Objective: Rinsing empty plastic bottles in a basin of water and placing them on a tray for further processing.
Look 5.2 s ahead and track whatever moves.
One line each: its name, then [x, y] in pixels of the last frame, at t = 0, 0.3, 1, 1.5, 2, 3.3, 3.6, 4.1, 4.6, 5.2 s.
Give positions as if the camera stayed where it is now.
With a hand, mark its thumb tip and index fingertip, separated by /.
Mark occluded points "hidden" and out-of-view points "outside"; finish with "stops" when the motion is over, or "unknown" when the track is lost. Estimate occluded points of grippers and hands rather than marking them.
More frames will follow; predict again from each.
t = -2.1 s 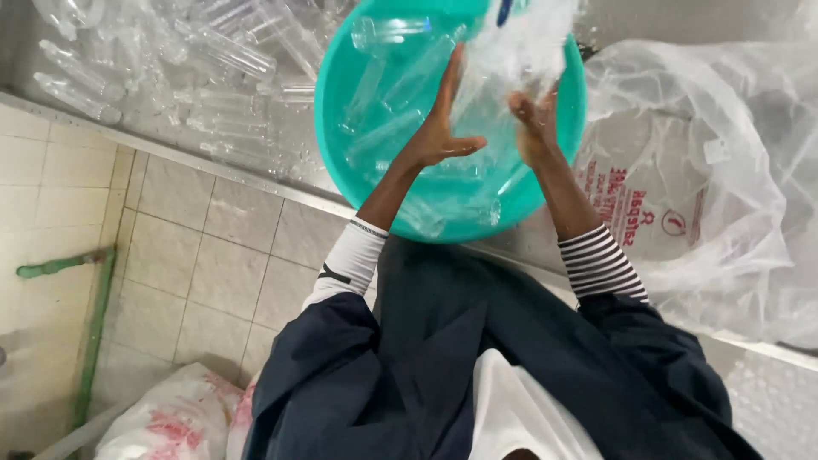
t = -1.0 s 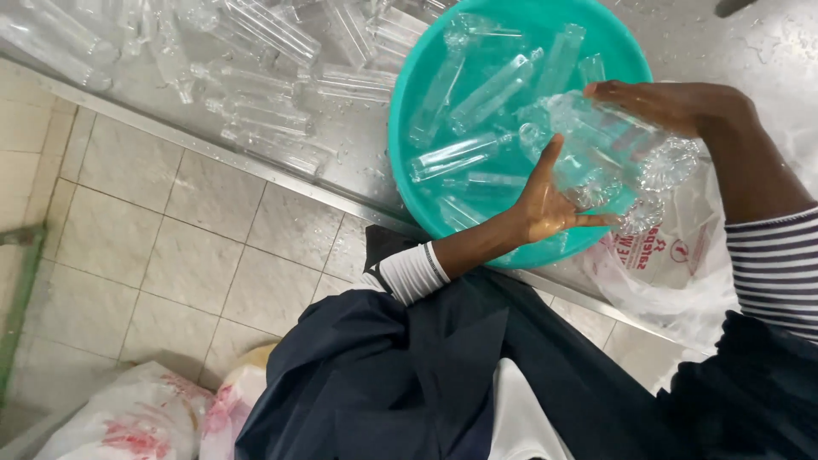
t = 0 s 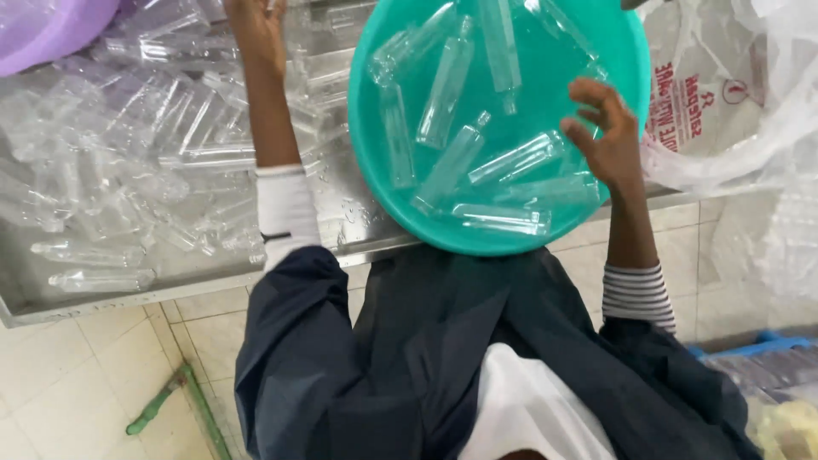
bunch of clear plastic bottles: hidden hidden [504, 107] [550, 124] [497, 86] [497, 52] [527, 69] [546, 102] [567, 117] [512, 75]
right hand: [556, 120]/[568, 84] [499, 170]/[532, 112] [523, 71]/[536, 60] [648, 57]/[596, 102] [514, 66]/[520, 63] [528, 83]/[544, 25] [555, 109]/[563, 37] [581, 92]/[566, 40] [561, 75]/[548, 54] [472, 39]/[490, 21]

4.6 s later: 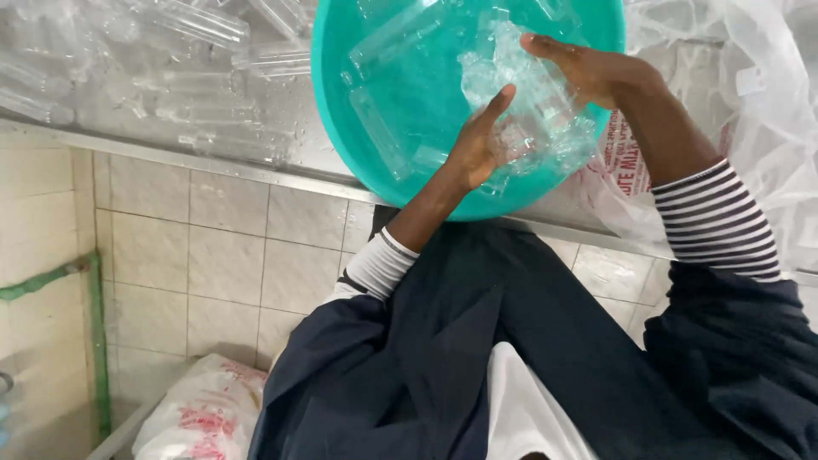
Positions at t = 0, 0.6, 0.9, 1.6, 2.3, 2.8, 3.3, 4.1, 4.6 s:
bunch of clear plastic bottles: [527, 102] [485, 28] hidden hidden hidden hidden hidden hidden hidden
bunch of clear plastic bottles: hidden hidden [437, 2] [449, 40] outside [466, 35] [478, 70] hidden hidden
bunch of three clear plastic bottles: hidden hidden hidden hidden hidden hidden hidden [432, 107] [460, 124]
left hand: [510, 90]/[521, 86] [445, 29]/[483, 25] outside [465, 32]/outside [467, 41]/outside [450, 9]/outside [434, 26]/[491, 42] unknown
right hand: [525, 40]/[532, 34] outside outside [475, 40]/[481, 37] [520, 29]/outside [528, 30]/outside outside outside [473, 121]/[511, 89]

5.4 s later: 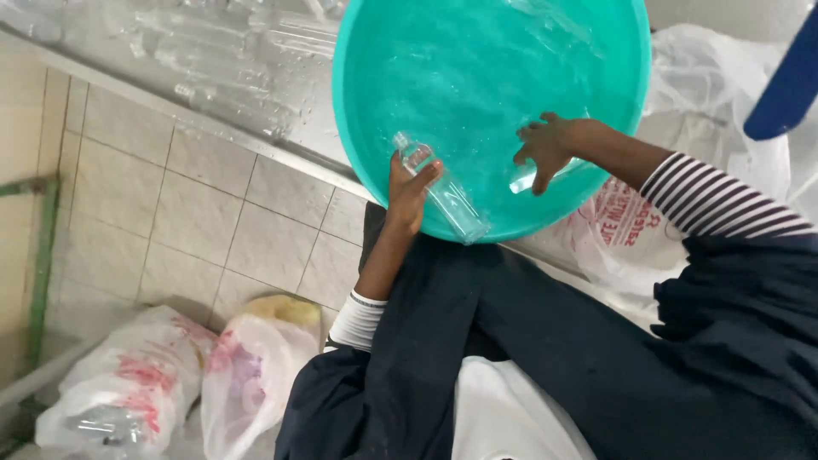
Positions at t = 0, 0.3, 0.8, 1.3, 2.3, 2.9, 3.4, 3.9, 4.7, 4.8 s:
bunch of three clear plastic bottles: [483, 179] [488, 171] [462, 183] [439, 184] [537, 107] [500, 157] [491, 159] [489, 150] outside outside
clear plastic bottle: [560, 26] [560, 26] [560, 26] [560, 26] [560, 26] [560, 26] [560, 26] [560, 26] [573, 31] [576, 39]
left hand: [439, 162]/[407, 143] [433, 154]/[397, 140] [413, 152]/[389, 141] [413, 142]/[403, 125] [481, 90]/[484, 40] [468, 88]/[499, 109] [443, 120]/[483, 136] [440, 114]/[478, 140] outside outside
right hand: [538, 195]/[523, 167] [500, 166]/[500, 130] [501, 151]/[474, 140] [439, 179]/[439, 149] [513, 105]/[558, 33] [492, 63]/[501, 59] [486, 66]/[496, 87] [490, 64]/[495, 99] [548, 42]/[562, 32] [564, 56]/[587, 45]

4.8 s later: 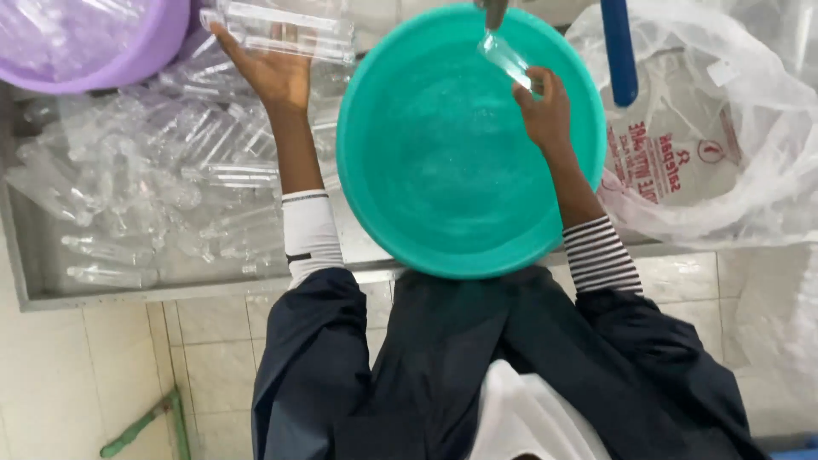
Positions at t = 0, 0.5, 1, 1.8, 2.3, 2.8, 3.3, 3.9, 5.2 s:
clear plastic bottle: [511, 64] [489, 120] [452, 128] [458, 81] [391, 138] [390, 100] hidden hidden hidden
large translucent plastic bag with red print: [703, 128] [703, 128] [703, 128] [703, 128] [703, 128] [703, 128] [703, 128] [746, 99] outside
left hand: [213, 32]/[247, 20] [335, 117]/[331, 105] [369, 168]/[360, 152] [441, 195]/[423, 172] [456, 157]/[410, 131] [417, 123]/[357, 97] [322, 23]/[283, 12] [706, 168]/[683, 143] outside/[786, 137]
right hand: [509, 83]/[521, 65] [481, 128]/[491, 98] [449, 144]/[460, 105] [507, 63]/[498, 66] [465, 174]/[450, 110] [544, 174]/[545, 141] [671, 195]/[670, 184] outside unknown

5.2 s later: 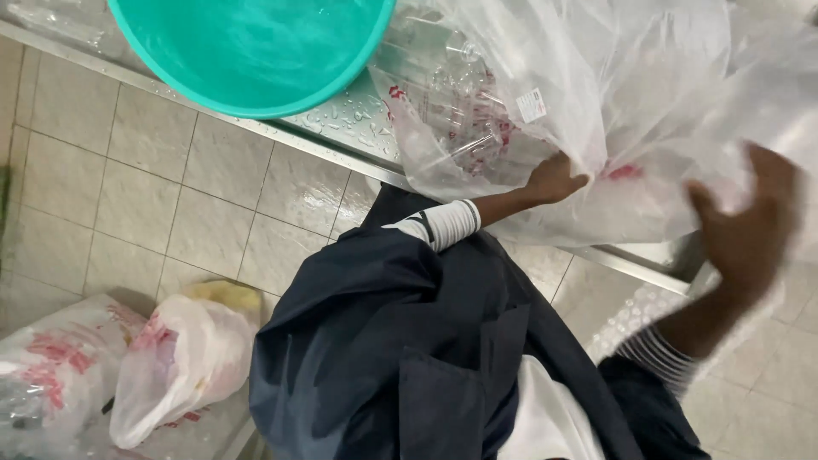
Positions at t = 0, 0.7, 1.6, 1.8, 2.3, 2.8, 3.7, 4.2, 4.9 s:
bunch of clear plastic bottles: [460, 109] [460, 109] [453, 104] [463, 128] [430, 118] [421, 123] outside outside [321, 13]
large translucent plastic bag with red print: [601, 115] [575, 113] stops
left hand: [597, 182]/[573, 154] [396, 55]/[385, 73] [408, 92]/[392, 82] [408, 133]/[421, 101] [393, 128]/[388, 105] [383, 110]/[366, 112] outside outside outside

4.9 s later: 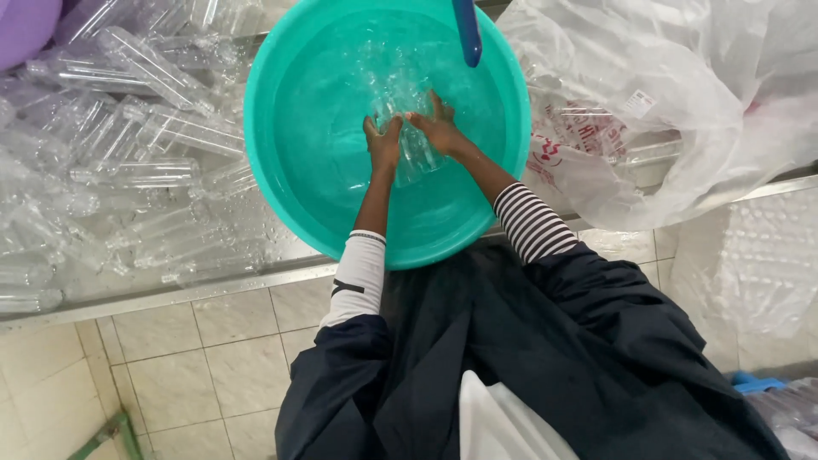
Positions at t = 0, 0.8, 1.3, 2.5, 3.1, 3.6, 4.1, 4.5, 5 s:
bunch of clear plastic bottles: [404, 125] [412, 55] [408, 97] [476, 155] [431, 149] [179, 31] hidden hidden hidden
large translucent plastic bag with red print: [658, 102] [658, 102] [658, 102] [658, 102] [658, 102] [658, 102] [631, 122] [610, 123] [615, 109]
left hand: [400, 112]/[366, 114] [416, 92]/[365, 39] [417, 126]/[365, 92] [420, 180]/[467, 165] [356, 171]/[427, 163] [118, 88]/[162, 62] [284, 33]/[304, 8] [604, 145]/[604, 139] [614, 67]/[647, 24]
right hand: [402, 112]/[429, 87] [432, 83]/[458, 2] [423, 128]/[449, 59] [434, 117]/[473, 102] [368, 143]/[429, 128] [255, 36]/outside [601, 142]/[593, 136] [646, 135]/[643, 142] [672, 103]/[660, 107]

